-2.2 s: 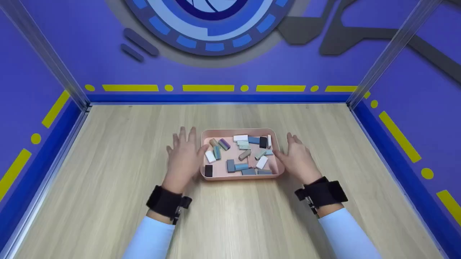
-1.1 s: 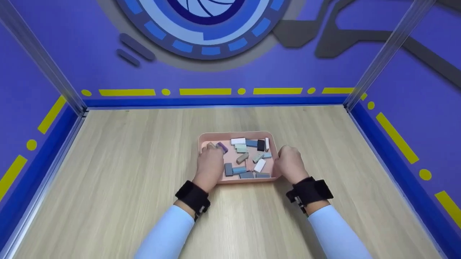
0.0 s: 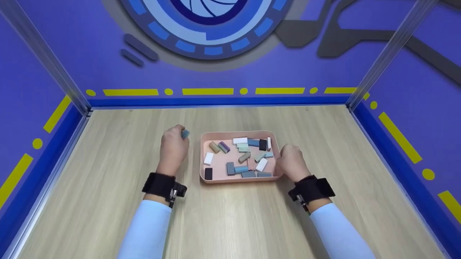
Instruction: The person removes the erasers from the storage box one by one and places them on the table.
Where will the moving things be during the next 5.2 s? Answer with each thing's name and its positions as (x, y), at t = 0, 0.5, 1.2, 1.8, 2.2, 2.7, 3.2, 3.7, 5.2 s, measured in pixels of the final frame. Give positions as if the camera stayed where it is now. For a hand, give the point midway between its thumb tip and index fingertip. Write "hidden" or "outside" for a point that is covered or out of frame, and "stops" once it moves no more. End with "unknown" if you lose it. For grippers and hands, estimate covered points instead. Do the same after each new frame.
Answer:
teal eraser: (185, 134) (184, 144) (183, 147) (182, 149) stops
white eraser: (208, 158) (208, 158) (208, 158) (208, 158) hidden hidden hidden hidden (171, 147)
left hand: (190, 136) (187, 150) (185, 153) (203, 136) (224, 153) (223, 161) (218, 154) (218, 155) (174, 152)

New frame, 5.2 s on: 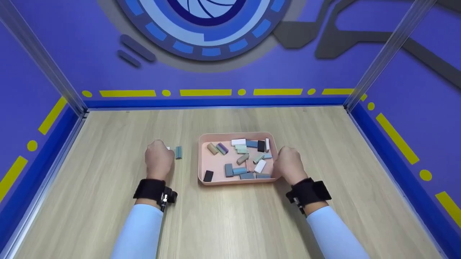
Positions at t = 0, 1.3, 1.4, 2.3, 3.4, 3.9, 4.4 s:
tan eraser: (212, 149) hidden hidden hidden (164, 133) (154, 149) (155, 150)
left hand: (172, 154) (225, 146) (227, 148) (217, 150) (170, 136) (158, 154) (158, 156)

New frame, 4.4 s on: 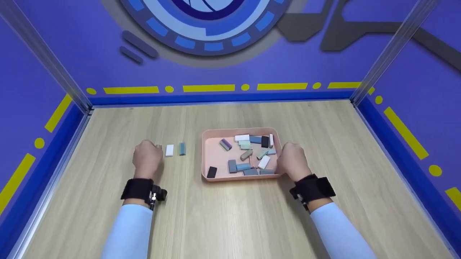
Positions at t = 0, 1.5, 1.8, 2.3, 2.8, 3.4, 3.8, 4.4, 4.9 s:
purple and green eraser: (225, 145) hidden hidden hidden hidden (174, 122) (148, 134) (146, 146) (147, 147)
left hand: (162, 152) (237, 146) (233, 151) (228, 153) (225, 147) (179, 124) (151, 135) (150, 151) (150, 152)

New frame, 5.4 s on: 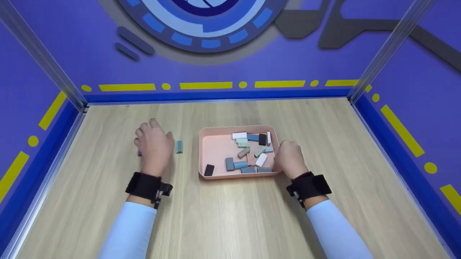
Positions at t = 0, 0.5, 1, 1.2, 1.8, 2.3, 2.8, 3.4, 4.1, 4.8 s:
black eraser: (209, 170) (209, 170) hidden hidden hidden (219, 156) (171, 131) (128, 141) (131, 147) (130, 149)
left hand: (165, 130) (211, 137) (223, 156) (222, 164) (220, 164) (219, 160) (174, 133) (132, 142) (135, 150) (151, 133)

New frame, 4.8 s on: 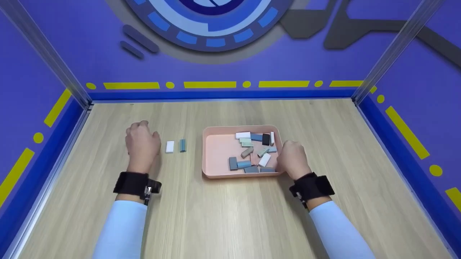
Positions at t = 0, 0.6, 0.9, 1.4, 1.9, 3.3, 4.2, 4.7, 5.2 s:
blue-gray eraser: (233, 163) (233, 163) (233, 163) hidden hidden (186, 141) hidden hidden hidden
left hand: (155, 131) (213, 139) (230, 152) (238, 170) (240, 168) (190, 146) (186, 162) (186, 164) (201, 139)

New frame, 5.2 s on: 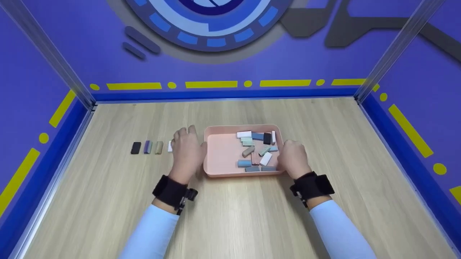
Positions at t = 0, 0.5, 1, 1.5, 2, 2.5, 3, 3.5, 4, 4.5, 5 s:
gray-brown eraser: (248, 151) (248, 151) (249, 149) (251, 148) (252, 146) (213, 148) (172, 150) (172, 153) (170, 156) (169, 159) (169, 161)
left hand: (202, 138) (243, 135) (256, 147) (255, 155) (250, 152) (208, 134) (175, 152) (171, 153) (171, 162) (183, 142) (225, 143)

